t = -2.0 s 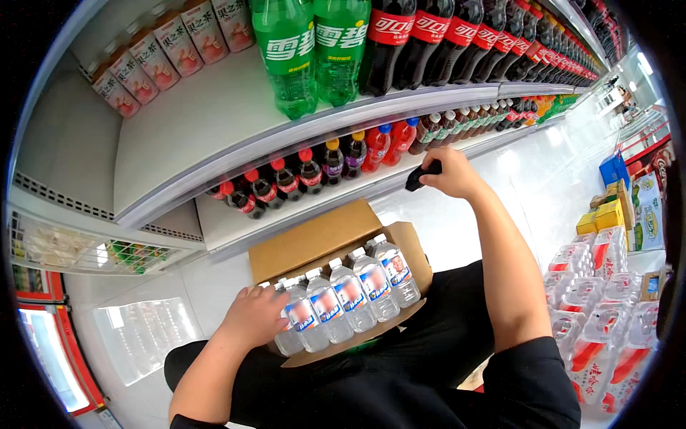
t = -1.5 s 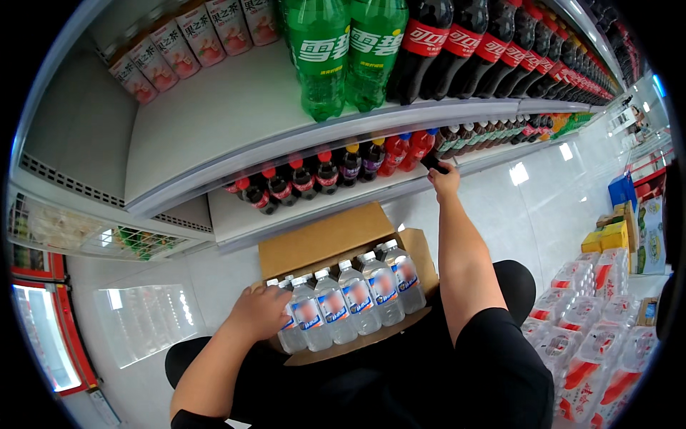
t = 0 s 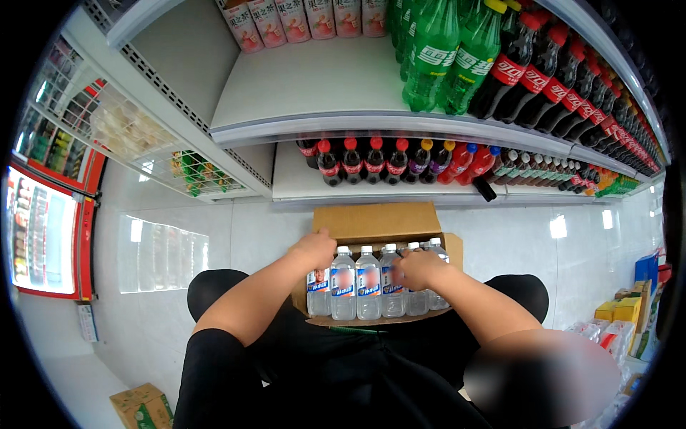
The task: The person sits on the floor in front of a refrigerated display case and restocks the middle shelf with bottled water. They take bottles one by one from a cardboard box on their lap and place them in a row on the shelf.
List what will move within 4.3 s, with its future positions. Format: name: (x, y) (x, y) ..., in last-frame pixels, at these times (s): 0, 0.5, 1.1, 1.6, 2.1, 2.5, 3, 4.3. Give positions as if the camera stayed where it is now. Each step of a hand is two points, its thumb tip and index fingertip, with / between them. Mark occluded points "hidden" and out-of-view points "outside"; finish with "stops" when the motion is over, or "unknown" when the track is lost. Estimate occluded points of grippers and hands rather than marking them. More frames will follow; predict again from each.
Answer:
clear water bottle with blue label: (317, 292) (319, 289) (322, 273) (358, 244) (331, 175) (328, 36) (367, 9) (378, 16)
left hand: (329, 257)/(326, 251) (330, 262)/(321, 257) (325, 239)/(324, 245) (337, 219)/(342, 198) (360, 218)/(341, 180) (357, 65)/(343, 54) (377, 39)/(365, 22) (348, 277)/(344, 251)
right hand: (399, 278)/(401, 269) (396, 277)/(399, 265) (373, 300)/(365, 268) (369, 288)/(368, 258) (396, 248)/(393, 210) (425, 209)/(423, 191) (440, 174)/(439, 128) (418, 258)/(420, 251)

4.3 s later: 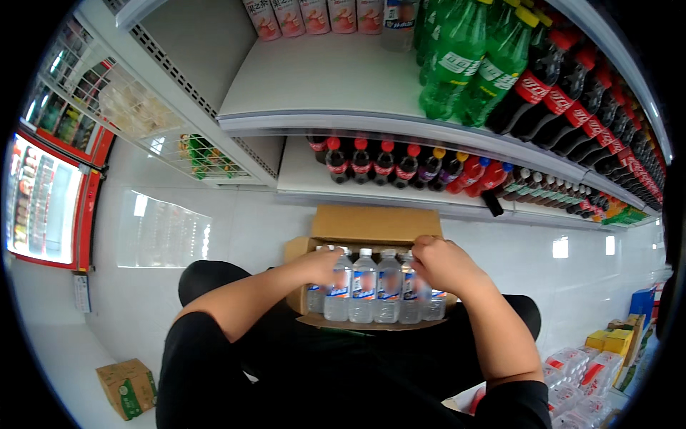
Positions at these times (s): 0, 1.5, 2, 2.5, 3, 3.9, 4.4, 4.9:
clear water bottle with blue label: (338, 287) (340, 279) (367, 229) (324, 208) (333, 30) (369, 6) stops
left hand: (342, 278)/(342, 251) (350, 247)/(347, 249) (354, 247)/(361, 222) (342, 229)/(321, 176) (350, 51)/(325, 18) (377, 27)/(359, 17) (348, 274)/(351, 260) (365, 280)/(375, 258)
right hand: (415, 267)/(418, 261) (384, 303)/(383, 268) (378, 277)/(384, 239) (415, 242)/(416, 204) (425, 230)/(426, 202) (431, 260)/(433, 242) (413, 289)/(413, 270) (397, 287)/(405, 272)

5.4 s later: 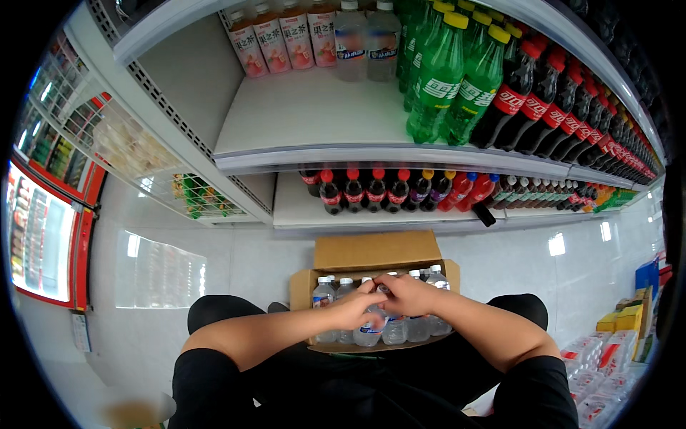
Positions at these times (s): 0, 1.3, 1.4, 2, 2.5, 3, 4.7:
clear water bottle with blue label: (369, 316) (355, 234) (333, 221) (303, 72) (312, 48) (317, 44) (317, 44)
clear water bottle with blue label: (394, 322) (394, 322) (394, 322) (394, 322) (394, 322) (394, 322) (371, 314)
left hand: (378, 321)/(389, 301) (346, 245)/(348, 225) (318, 227)/(317, 210) (312, 75)/(291, 54) (314, 51)/(307, 50) (373, 206)/(390, 172) (382, 323)/(377, 298)
right hand: (383, 305)/(378, 286) (447, 212)/(445, 184) (448, 197)/(452, 158) (443, 200)/(439, 172) (433, 207)/(436, 183) (435, 208)/(435, 186) (380, 302)/(381, 288)

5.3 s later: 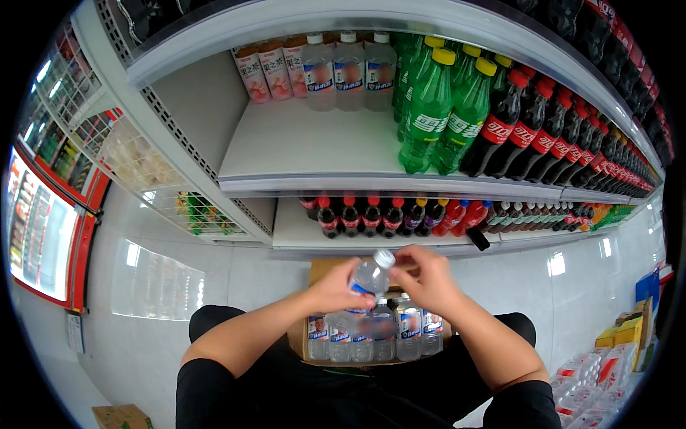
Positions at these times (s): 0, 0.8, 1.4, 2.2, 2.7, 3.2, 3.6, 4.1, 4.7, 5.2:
clear water bottle with blue label: (367, 284) (267, 110) (277, 81) (289, 80) stops
clear water bottle with blue label: (408, 328) (408, 328) (408, 328) (408, 328) (408, 327) (393, 336) (379, 308) (290, 230) (255, 98) (256, 87)
left hand: (370, 302)/(367, 275) (273, 122)/(261, 94) (282, 86)/(273, 82) (353, 313)/(354, 305) (353, 321)/(353, 312) (374, 344)/(375, 315) (379, 320)/(382, 293) (267, 241)/(285, 211) (259, 102)/(248, 89) (261, 95)/(253, 90)
right hand: (395, 274)/(399, 256) (425, 234)/(431, 188) (416, 235)/(426, 181) (383, 330)/(385, 310) (404, 300)/(402, 295) (381, 315)/(370, 295) (393, 280)/(398, 258) (448, 234)/(451, 212) (450, 239)/(449, 217) (453, 247)/(454, 228)

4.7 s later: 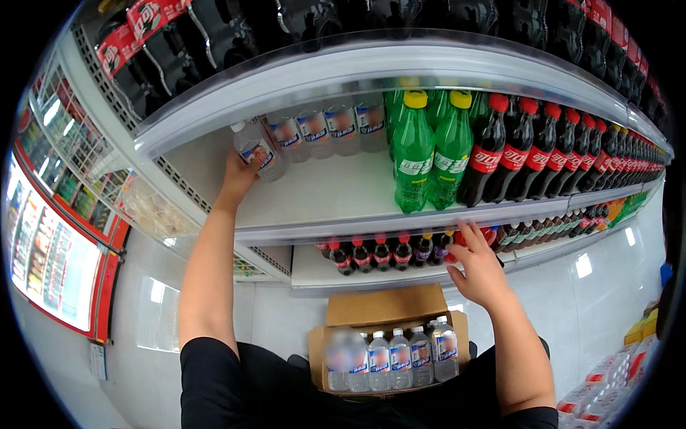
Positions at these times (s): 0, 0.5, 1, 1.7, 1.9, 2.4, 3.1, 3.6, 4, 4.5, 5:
clear water bottle with blue label: (257, 151) (259, 138) stops
clear water bottle with blue label: (444, 350) (444, 350) (444, 350) (445, 353) (444, 355) (425, 358) (361, 329) (233, 158) (232, 146) (241, 138) (240, 141)
left hand: (263, 153)/(251, 141) (265, 145)/(258, 140) (353, 326)/(355, 316) (354, 330)/(353, 320) (356, 334)/(356, 325) (363, 346)/(366, 337) (364, 352)/(365, 328) (242, 167)/(231, 154) (231, 146)/(230, 141) (250, 157)/(248, 151) (354, 343)/(358, 336)
right hand: (454, 270)/(452, 249) (458, 277)/(459, 259) (422, 354)/(419, 341) (437, 333)/(438, 326) (430, 334)/(436, 318) (412, 331)/(414, 327) (400, 312)/(400, 305) (417, 307)/(417, 303) (420, 312)/(418, 308) (414, 322)/(416, 316) (421, 345)/(422, 333)

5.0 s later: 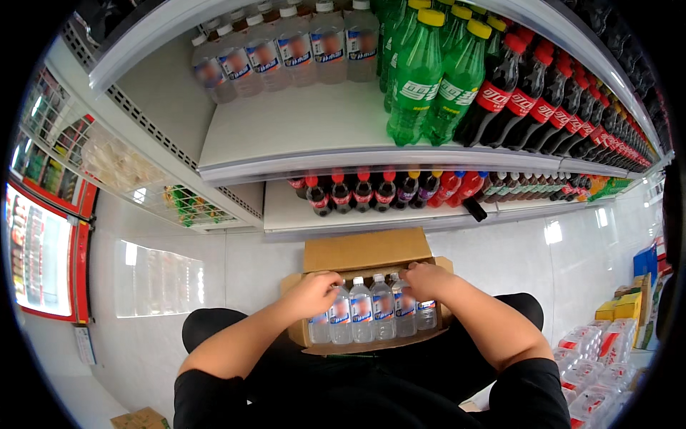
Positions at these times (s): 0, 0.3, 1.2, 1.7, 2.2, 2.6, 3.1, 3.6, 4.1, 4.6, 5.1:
clear water bottle with blue label: (404, 307) (404, 307) (402, 308) (405, 317) (380, 303) (254, 191) (336, 66) (354, 57) (362, 56) stops
left hand: (336, 292)/(340, 284) (337, 302)/(339, 292) (347, 305)/(348, 294) (364, 337)/(379, 303) (364, 332)/(383, 298) (290, 221)/(280, 179) (347, 96)/(346, 77) (363, 85)/(346, 77) (339, 222)/(341, 200) (312, 297)/(309, 285) (330, 304)/(332, 287)
right hand: (406, 293)/(405, 280) (401, 290)/(401, 273) (407, 311)/(402, 296) (413, 317)/(412, 303) (401, 256)/(394, 251) (439, 184)/(443, 159) (425, 198)/(428, 172) (418, 204)/(421, 181) (411, 249)/(408, 231) (410, 311)/(401, 296) (416, 284)/(415, 273)

